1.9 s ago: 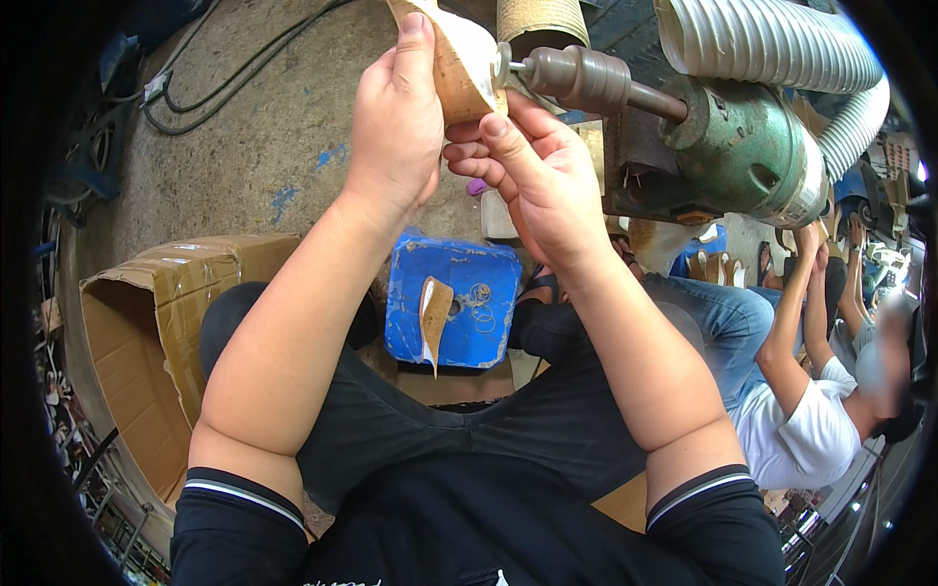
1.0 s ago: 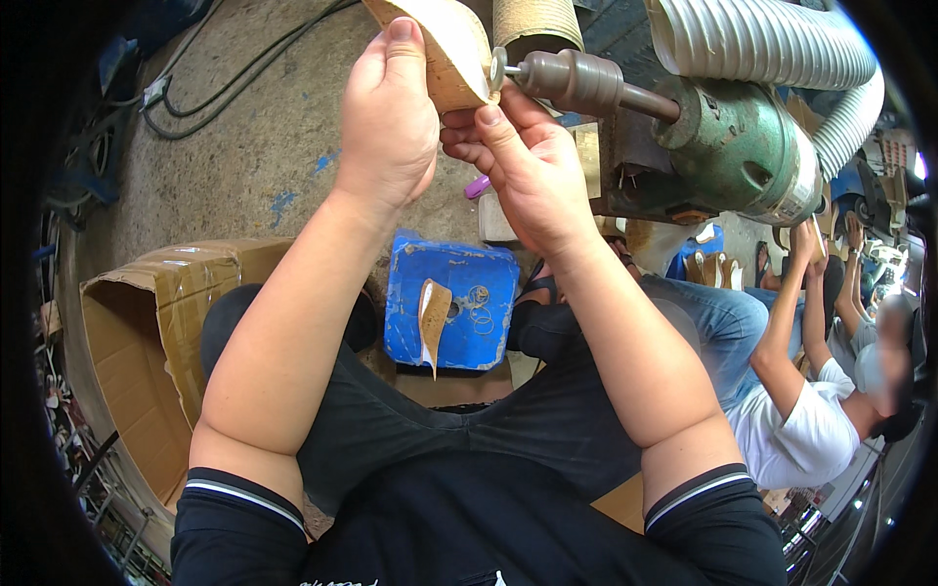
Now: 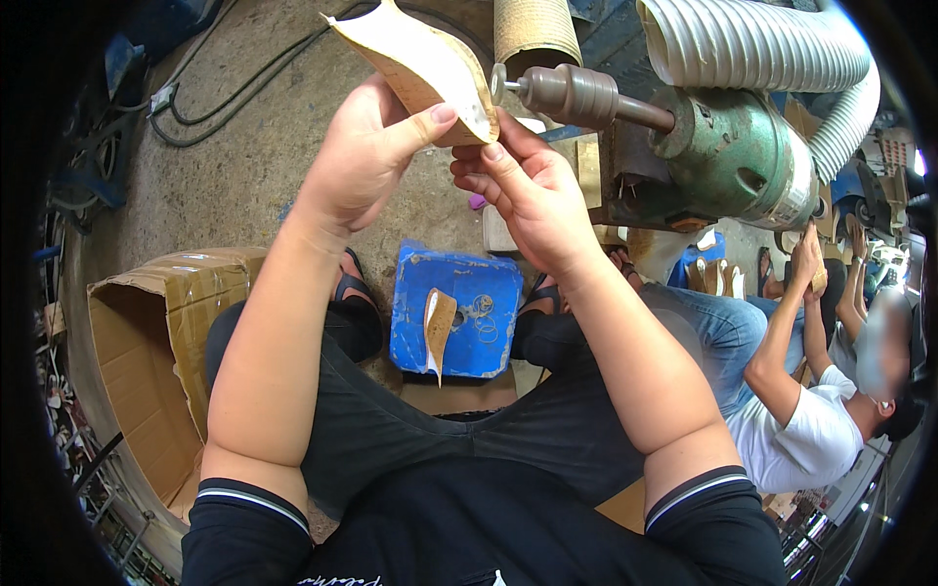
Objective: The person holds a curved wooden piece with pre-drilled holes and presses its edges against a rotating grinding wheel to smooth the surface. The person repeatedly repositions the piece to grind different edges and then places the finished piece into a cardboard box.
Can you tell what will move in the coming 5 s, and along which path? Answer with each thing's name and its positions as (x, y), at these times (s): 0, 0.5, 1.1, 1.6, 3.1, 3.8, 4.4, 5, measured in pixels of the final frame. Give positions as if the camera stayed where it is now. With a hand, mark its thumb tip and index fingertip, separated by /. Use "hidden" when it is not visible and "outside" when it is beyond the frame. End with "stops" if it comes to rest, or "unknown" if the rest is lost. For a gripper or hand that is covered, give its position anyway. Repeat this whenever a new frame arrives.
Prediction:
curved white and tan wooden piece: (425, 70) (417, 73) (435, 83) (443, 86) (411, 61) (399, 60) (388, 67) (405, 80)
left hand: (451, 103)/(454, 71) (449, 109)/(447, 75) (434, 91)/(463, 76) (434, 90)/(465, 81) (445, 96)/(451, 70) (457, 108)/(450, 80) (467, 116)/(466, 101) (478, 112)/(476, 95)
right hand: (489, 142)/(470, 117) (496, 134)/(471, 116) (489, 134)/(475, 115) (487, 133)/(475, 119) (492, 116)/(465, 107) (495, 113)/(466, 107) (497, 109)/(470, 99) (500, 108)/(473, 98)

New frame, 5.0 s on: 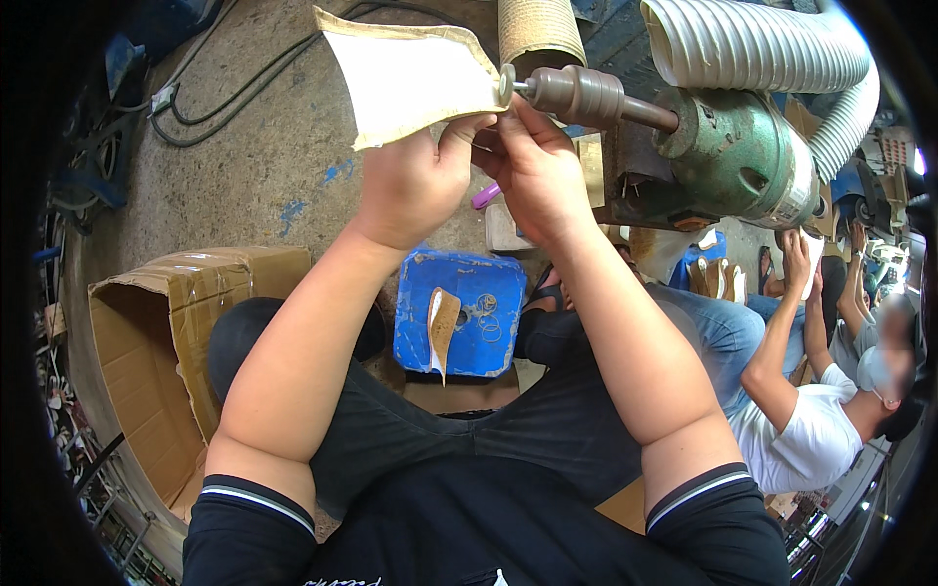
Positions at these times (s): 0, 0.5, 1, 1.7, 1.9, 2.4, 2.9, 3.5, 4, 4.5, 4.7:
curved white and tan wooden piece: (412, 79) (437, 96) (429, 142) (467, 205) (475, 208) (467, 222) (471, 224) (477, 217) (463, 187) (446, 169) (441, 166)
left hand: (486, 111)/(483, 95) (477, 123)/(490, 103) (460, 145)/(456, 107) (413, 129)/(479, 139) (418, 134)/(480, 142) (437, 135)/(494, 140) (454, 155)/(494, 147) (432, 143)/(479, 120) (424, 121)/(477, 130) (421, 111)/(474, 117) (418, 113)/(470, 114)
right hand: (506, 107)/(479, 98) (504, 106)/(482, 94) (493, 125)/(461, 129) (480, 221)/(466, 159) (486, 218)/(498, 162) (478, 257)/(498, 174) (480, 262)/(493, 168) (490, 232)/(474, 168) (502, 205)/(472, 152) (496, 191)/(478, 133) (495, 191)/(474, 131)

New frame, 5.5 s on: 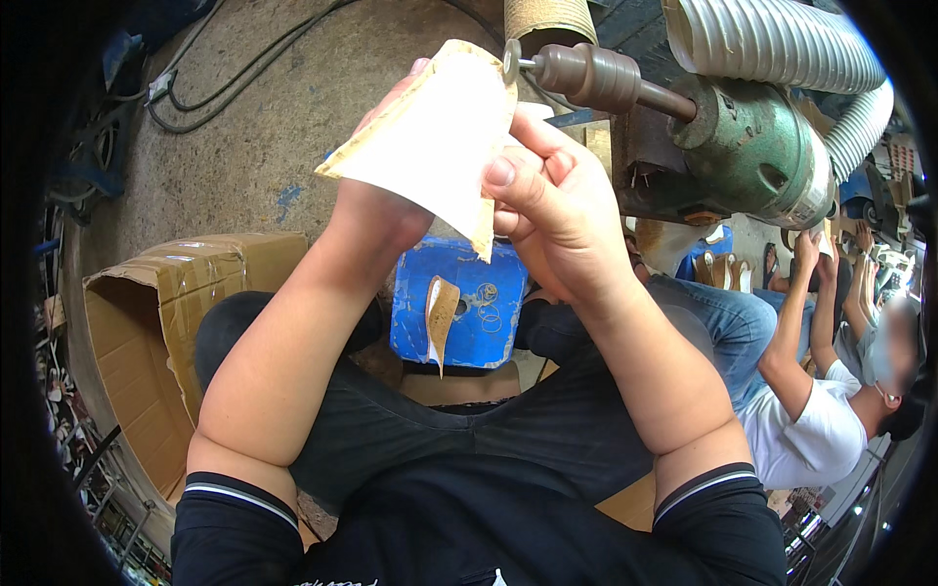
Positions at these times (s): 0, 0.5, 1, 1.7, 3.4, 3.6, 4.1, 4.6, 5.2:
curved white and tan wooden piece: (438, 135) (446, 122) (468, 112) (477, 132) (469, 95) (455, 124) (471, 100) (470, 96) (467, 77)
left hand: (405, 83)/(468, 81) (418, 65)/(467, 69) (432, 52)/(476, 59) (418, 80)/(466, 72) (419, 57)/(478, 61) (413, 72)/(474, 78) (421, 44)/(484, 54) (418, 42)/(480, 49) (418, 31)/(479, 36)
right hand: (488, 162)/(472, 104) (492, 153)/(471, 99) (496, 138)/(480, 101) (509, 188)/(500, 126) (504, 127)/(500, 91) (492, 164)/(491, 122) (541, 164)/(502, 141) (542, 153)/(504, 128) (536, 130)/(500, 111)

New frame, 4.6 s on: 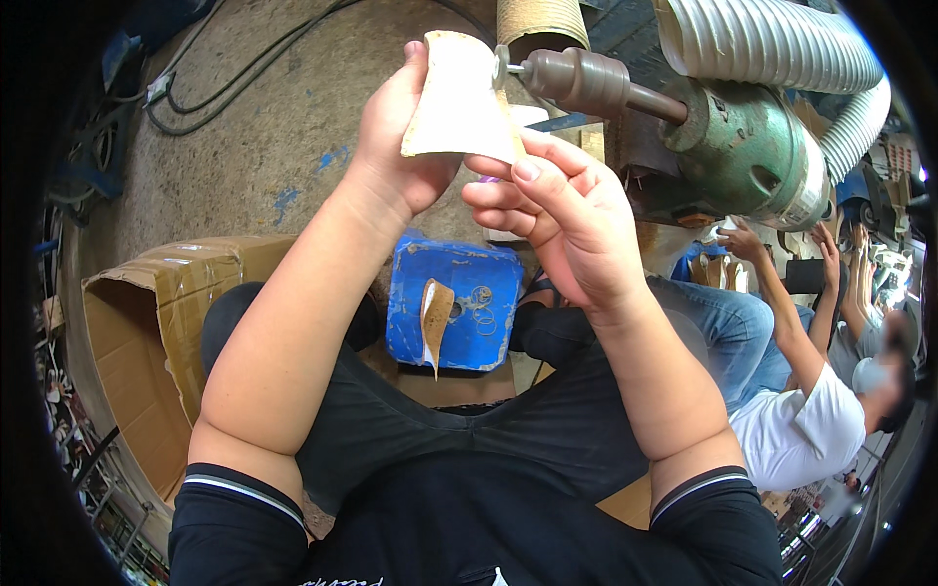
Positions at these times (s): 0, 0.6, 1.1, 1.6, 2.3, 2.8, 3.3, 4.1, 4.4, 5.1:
curved white and tan wooden piece: (462, 101) (458, 83) (452, 67) (448, 57) (456, 72) (454, 54) (452, 49) (450, 42) (447, 43) (456, 88)
left hand: (411, 48)/(472, 54) (410, 37)/(471, 41) (411, 22)/(468, 28) (407, 18)/(466, 27) (411, 35)/(463, 32) (411, 5)/(457, 9) outside outside outside (410, 46)/(463, 44)
right hand: (531, 158)/(494, 133) (525, 136)/(491, 116) (517, 115)/(484, 99) (506, 106)/(486, 89) (518, 145)/(490, 125) (535, 132)/(494, 108) (529, 121)/(490, 97) (521, 111)/(484, 91) (520, 106)/(483, 88) (523, 172)/(485, 140)

